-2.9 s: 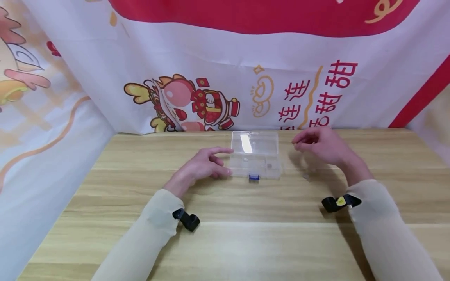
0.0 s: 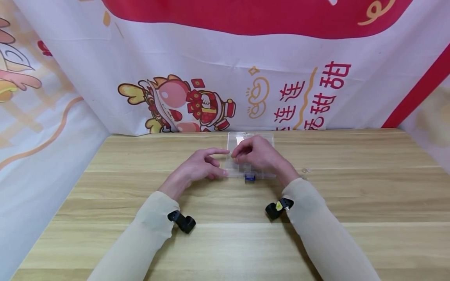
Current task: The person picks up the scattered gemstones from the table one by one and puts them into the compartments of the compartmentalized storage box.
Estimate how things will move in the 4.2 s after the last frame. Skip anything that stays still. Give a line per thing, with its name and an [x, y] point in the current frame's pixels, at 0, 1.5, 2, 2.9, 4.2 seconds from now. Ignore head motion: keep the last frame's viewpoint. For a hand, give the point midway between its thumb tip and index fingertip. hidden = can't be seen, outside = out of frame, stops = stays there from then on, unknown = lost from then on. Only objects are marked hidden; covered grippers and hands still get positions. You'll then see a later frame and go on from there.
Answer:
small clear gemstone: [232, 158] [231, 161] [231, 161] [234, 159] [242, 160]
right hand: [231, 159] [229, 161] [229, 162] [231, 159] [284, 153]

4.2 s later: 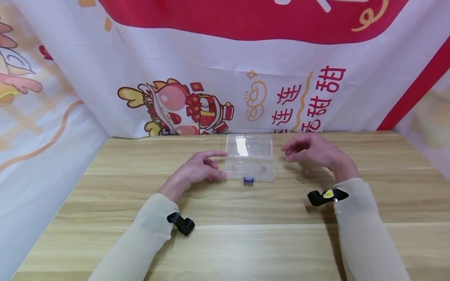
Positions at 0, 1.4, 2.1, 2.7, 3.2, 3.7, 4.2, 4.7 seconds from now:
small pale gemstone: [305, 172] [305, 172] [303, 167] [297, 160] [287, 163] [277, 167] [272, 169] [272, 168]
right hand: [281, 155] [301, 171] [300, 167] [292, 160] [284, 163] [275, 168] [270, 170] [270, 169]

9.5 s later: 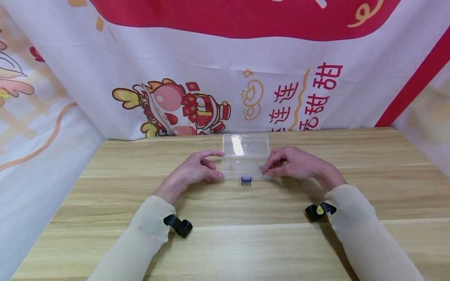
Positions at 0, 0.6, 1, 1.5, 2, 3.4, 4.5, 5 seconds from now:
small translucent gemstone: hidden hidden hidden hidden [300, 170] [282, 153] [272, 154] [270, 155]
right hand: [262, 173] [262, 172] [263, 169] [285, 163] [296, 168] [279, 157] [270, 155] [267, 157]

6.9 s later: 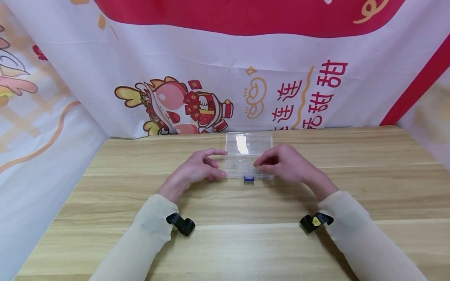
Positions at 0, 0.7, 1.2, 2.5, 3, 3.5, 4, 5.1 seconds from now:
right hand: [254, 168] [254, 170] [253, 170] [254, 170] [253, 170] [253, 170] [255, 167] [290, 167]

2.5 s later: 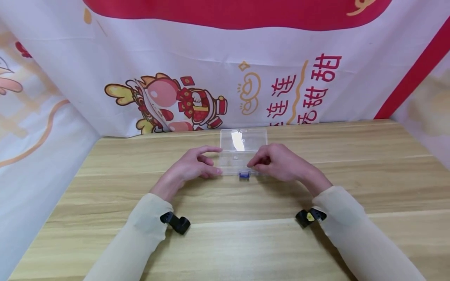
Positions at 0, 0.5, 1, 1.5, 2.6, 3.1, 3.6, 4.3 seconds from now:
small grayish gemstone: hidden hidden hidden hidden [297, 171] [297, 171] [292, 168] [282, 155]
right hand: [249, 167] [248, 167] [248, 167] [250, 164] [285, 163] [289, 166] [287, 167] [279, 155]

